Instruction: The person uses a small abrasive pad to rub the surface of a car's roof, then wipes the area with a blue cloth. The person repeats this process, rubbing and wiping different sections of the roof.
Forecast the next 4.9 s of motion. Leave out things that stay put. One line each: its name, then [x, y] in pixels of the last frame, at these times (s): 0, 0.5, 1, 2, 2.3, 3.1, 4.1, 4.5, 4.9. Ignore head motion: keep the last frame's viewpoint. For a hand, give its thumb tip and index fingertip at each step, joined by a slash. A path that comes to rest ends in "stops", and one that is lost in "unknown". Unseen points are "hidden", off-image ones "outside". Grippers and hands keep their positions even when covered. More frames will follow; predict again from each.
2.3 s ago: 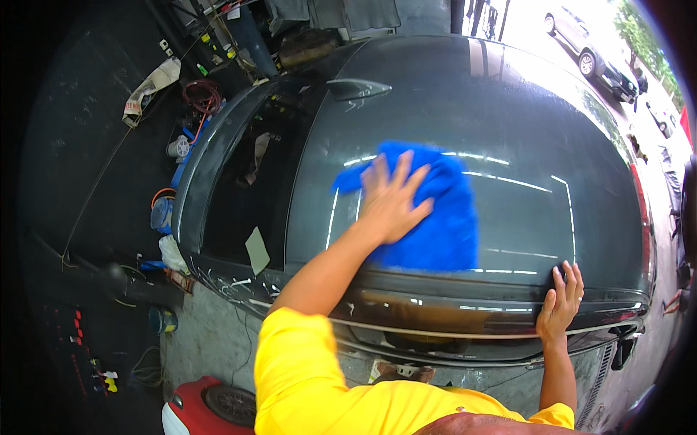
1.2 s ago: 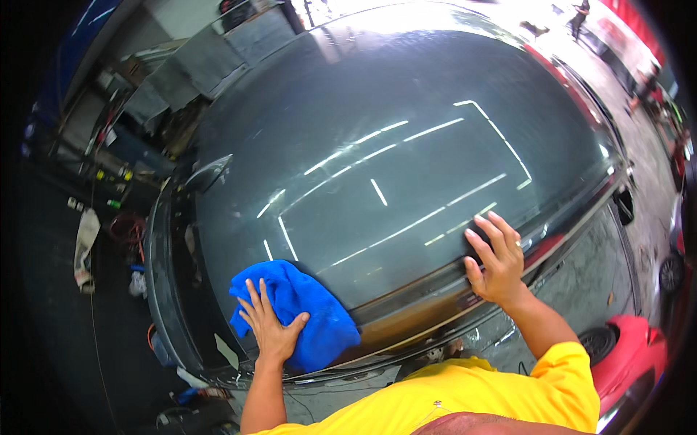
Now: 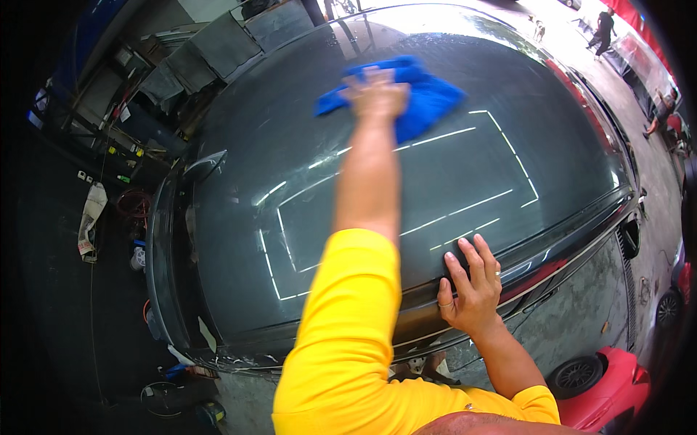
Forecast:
blue microfiber cloth: [401, 98] [219, 211] [477, 168] [313, 236] [395, 252] [358, 259] [380, 162] [467, 213] [458, 209]
left hand: [400, 87]/[382, 71] [216, 198]/[198, 203] [492, 175]/[485, 135] [318, 214]/[289, 192] [377, 237]/[373, 204] [334, 236]/[319, 209] [274, 117]/[316, 90] [361, 199]/[325, 171] [406, 260]/[379, 233]
right hand: [445, 279]/[450, 256] [420, 277]/[430, 254] [424, 277]/[432, 258] [425, 269]/[434, 242] [432, 268]/[447, 236] [427, 266]/[438, 237] [432, 262]/[462, 229] [434, 266]/[463, 233] [446, 214]/[464, 173]

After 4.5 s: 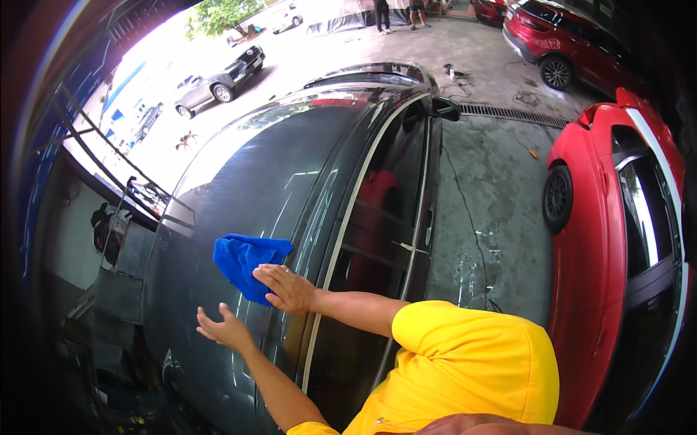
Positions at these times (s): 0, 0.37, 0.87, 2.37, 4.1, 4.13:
blue microfiber cloth: [248, 264] [247, 266] [222, 284] [299, 149] [264, 142] [248, 154]
left hand: [221, 306]/[199, 309] [263, 310]/[238, 311] [269, 323]/[236, 323] [274, 320]/[237, 316] [276, 323]/[245, 324] [275, 324]/[244, 326]
right hand: [268, 299]/[257, 273] [244, 274]/[235, 251] [230, 280]/[220, 274] [295, 156]/[298, 145] [249, 159]/[249, 150] [239, 177]/[237, 169]

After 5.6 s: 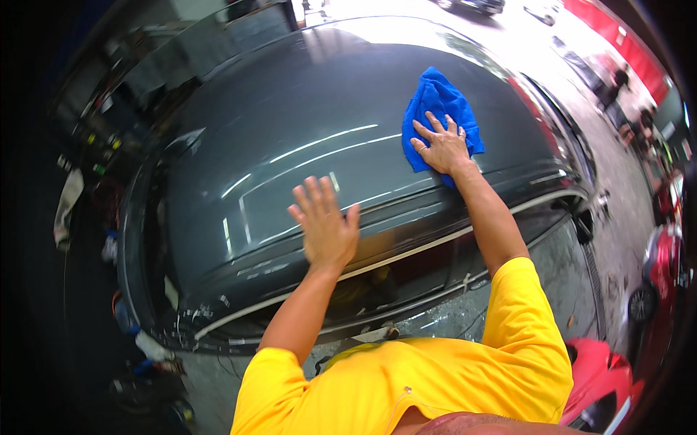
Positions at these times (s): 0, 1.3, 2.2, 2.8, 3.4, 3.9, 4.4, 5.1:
blue microfiber cloth: [440, 122] [316, 148] [363, 147] [287, 196] [535, 126] [413, 119] [366, 179] [409, 340]
left hand: [353, 207]/[321, 179] outside [294, 287]/[263, 266] [372, 222]/[327, 193] [378, 213]/[334, 186] [371, 203]/[327, 176] [360, 219]/[318, 180] [414, 351]/[413, 310]
right hand: [413, 143]/[416, 123] [292, 155]/[310, 124] [365, 156]/[376, 130] [298, 203]/[275, 187] [526, 121]/[539, 118] [396, 143]/[392, 119] [372, 169]/[366, 134] [432, 354]/[421, 321]

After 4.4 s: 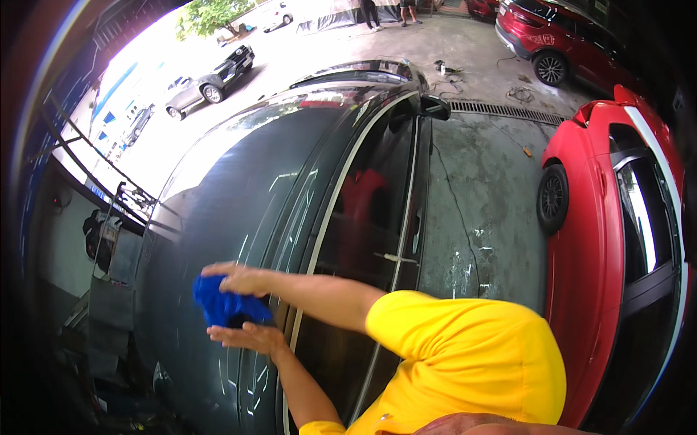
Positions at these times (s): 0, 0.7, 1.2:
blue microfiber cloth: [229, 302] [367, 355] [221, 377]
left hand: [245, 327]/[212, 331] [378, 357]/[350, 334] [225, 371]/[198, 373]
right hand: [226, 293]/[204, 280] [381, 349]/[357, 336] [478, 326]/[480, 322]

